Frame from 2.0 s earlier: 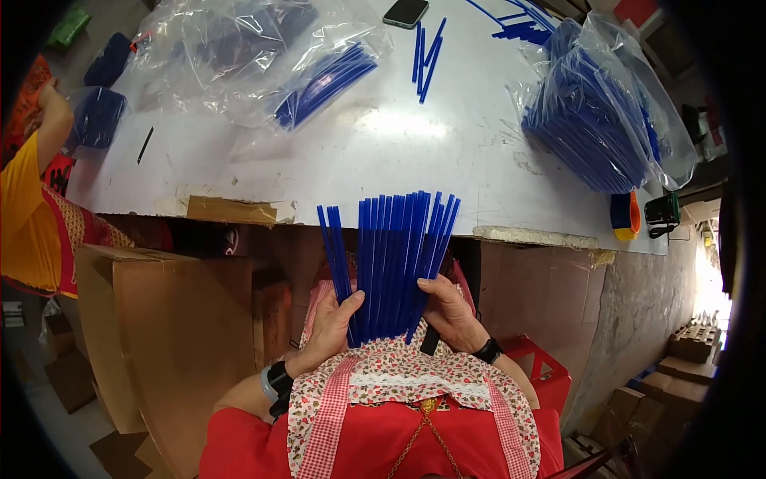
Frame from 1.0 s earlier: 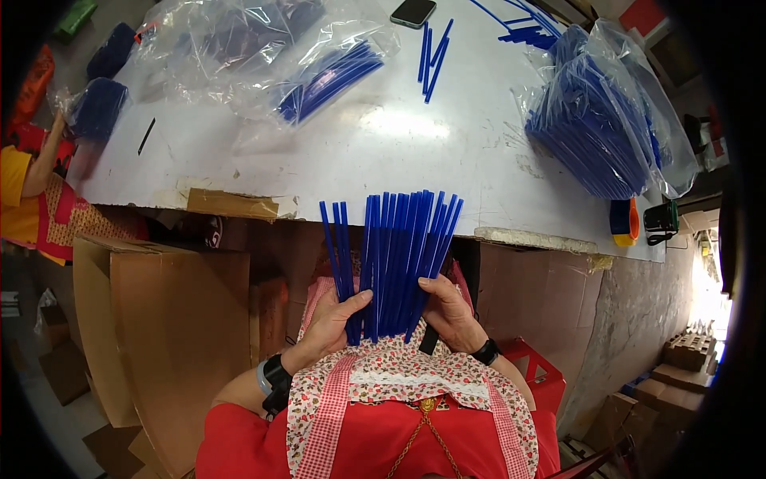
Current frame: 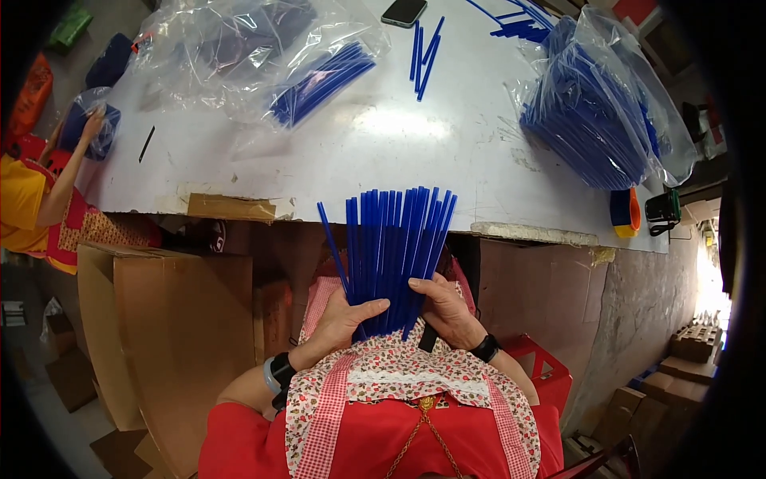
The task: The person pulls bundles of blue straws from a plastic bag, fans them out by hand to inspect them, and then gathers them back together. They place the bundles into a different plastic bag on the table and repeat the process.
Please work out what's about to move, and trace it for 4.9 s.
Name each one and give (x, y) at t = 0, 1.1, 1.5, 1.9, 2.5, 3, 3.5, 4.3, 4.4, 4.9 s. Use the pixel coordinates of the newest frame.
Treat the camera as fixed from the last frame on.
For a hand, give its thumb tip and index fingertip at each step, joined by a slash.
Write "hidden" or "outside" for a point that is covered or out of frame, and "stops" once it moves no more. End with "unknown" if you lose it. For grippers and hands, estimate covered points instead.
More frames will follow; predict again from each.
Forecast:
bundle of blue straws: (387, 261) (424, 269) (399, 261) (392, 260) (394, 260) (415, 239) (401, 249) stops
left hand: (380, 293)/(383, 277) (421, 318)/(429, 301) (394, 305)/(396, 285) (373, 301)/(390, 282) (398, 315)/(401, 295) (348, 269)/(379, 263) (394, 304)/(395, 291) (385, 300)/(388, 288) stops
right hand: (413, 278)/(403, 269) (433, 272)/(403, 261) (410, 261)/(396, 252) (423, 256)/(399, 252) (409, 277)/(397, 255) (397, 290)/(392, 251) (411, 256)/(396, 242) (418, 260)/(398, 244) (418, 260)/(396, 244) (430, 262)/(399, 245)

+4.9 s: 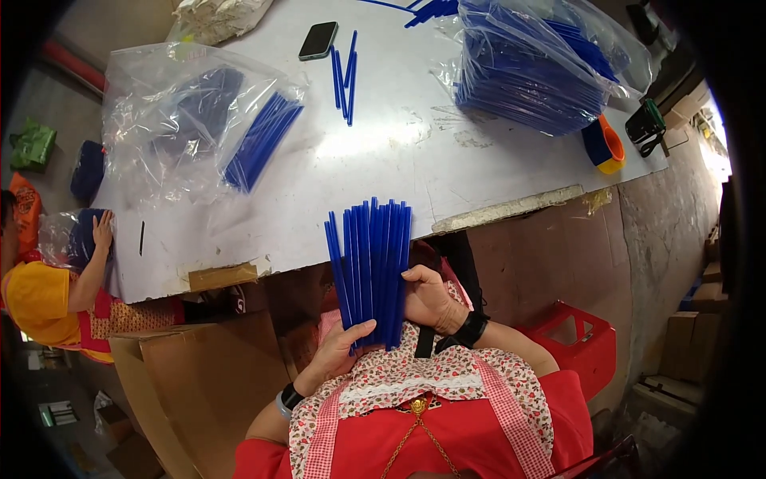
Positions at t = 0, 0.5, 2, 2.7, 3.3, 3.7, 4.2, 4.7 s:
bundle of blue straws: (262, 141) (262, 141) (262, 141) (270, 131) (242, 114) (216, 100) (120, 247) (224, 138)
thin clear plastic bag: (212, 126) (212, 126) (216, 124) (223, 135) (201, 149) (227, 136) (244, 109) (269, 107)
large clear bag filled with blue straws: (539, 72) (539, 72) (532, 57) (531, 58) stops
left hand: (372, 319)/(380, 309) (387, 322)/(392, 307) (171, 121)/(179, 112) (267, 160)/(249, 135) (257, 136)/(251, 136) (224, 137)/(238, 139) (162, 260)/(158, 245) (255, 136)/(252, 134)
right hand: (405, 273)/(374, 266) (384, 274)/(350, 268) (625, 81)/(619, 54) (605, 121)/(597, 97) (534, 176)/(524, 148) (265, 153)/(265, 161) (306, 92)/(313, 92) (299, 107)/(295, 87)

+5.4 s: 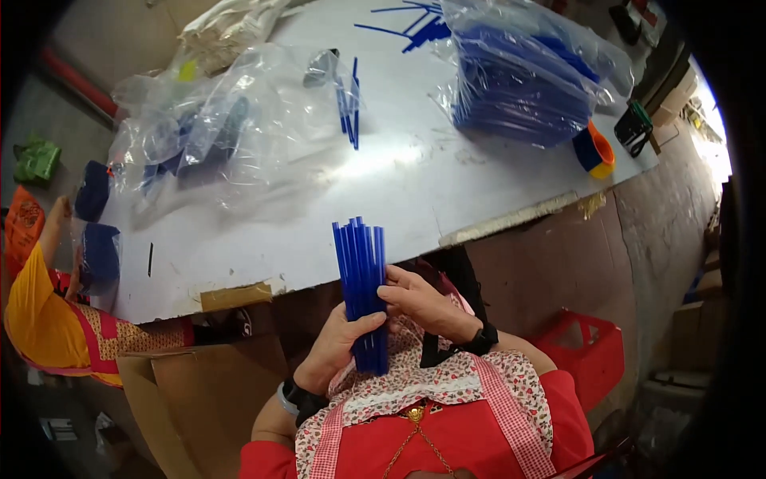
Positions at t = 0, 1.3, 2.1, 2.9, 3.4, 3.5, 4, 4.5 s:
bundle of blue straws: (364, 295) (378, 303) (360, 295) (352, 294) (365, 325) (377, 267) (391, 289) (390, 281)
left hand: (379, 309)/(380, 294) (364, 332)/(369, 314) (369, 337)/(379, 316) (356, 335)/(374, 314) (338, 348)/(369, 341) (341, 317)/(359, 307) (390, 335)/(400, 326) (401, 336)/(404, 321)
right hand: (379, 294)/(364, 280) (407, 300)/(393, 288) (395, 279)/(375, 283) (404, 289)/(389, 284) (376, 309)/(361, 284) (371, 316)/(356, 294) (395, 295)/(377, 286) (391, 300)/(372, 296)

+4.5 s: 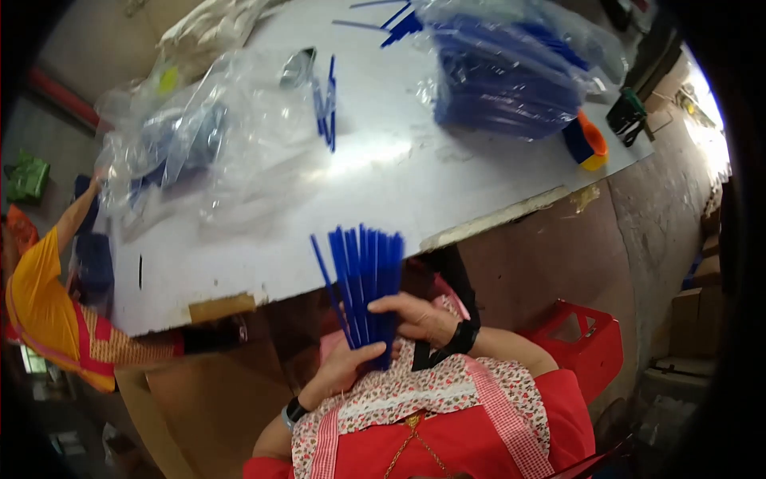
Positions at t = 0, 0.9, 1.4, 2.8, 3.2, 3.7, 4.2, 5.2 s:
large clear bag filled with blue straws: (512, 78) (492, 69) (499, 75) (427, 109) (429, 109) (432, 121) (441, 112) (416, 96)
left hand: (383, 345)/(386, 329) (375, 169)/(379, 160) outside/(412, 8) (379, 52)/(374, 25) outside (386, 133)/(375, 122) (331, 58)/(297, 72) (301, 168)/(303, 173)
right hand: (371, 309)/(352, 305) (537, 36)/(534, 32) (601, 55)/(604, 55) (576, 7)/(573, 7) (581, 26)/(578, 29) (588, 28)/(584, 33) (601, 52)/(587, 36) outside

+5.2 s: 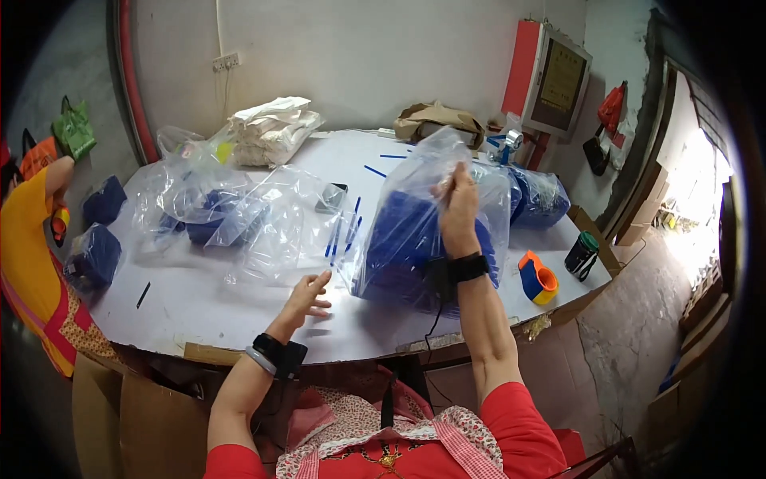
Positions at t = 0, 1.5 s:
large clear bag filled with blue straws: (419, 239) (406, 266)
left hand: (328, 270)/(324, 275) (333, 194)/(302, 209)
right hand: (461, 162)/(449, 173) (489, 237)/(480, 237)

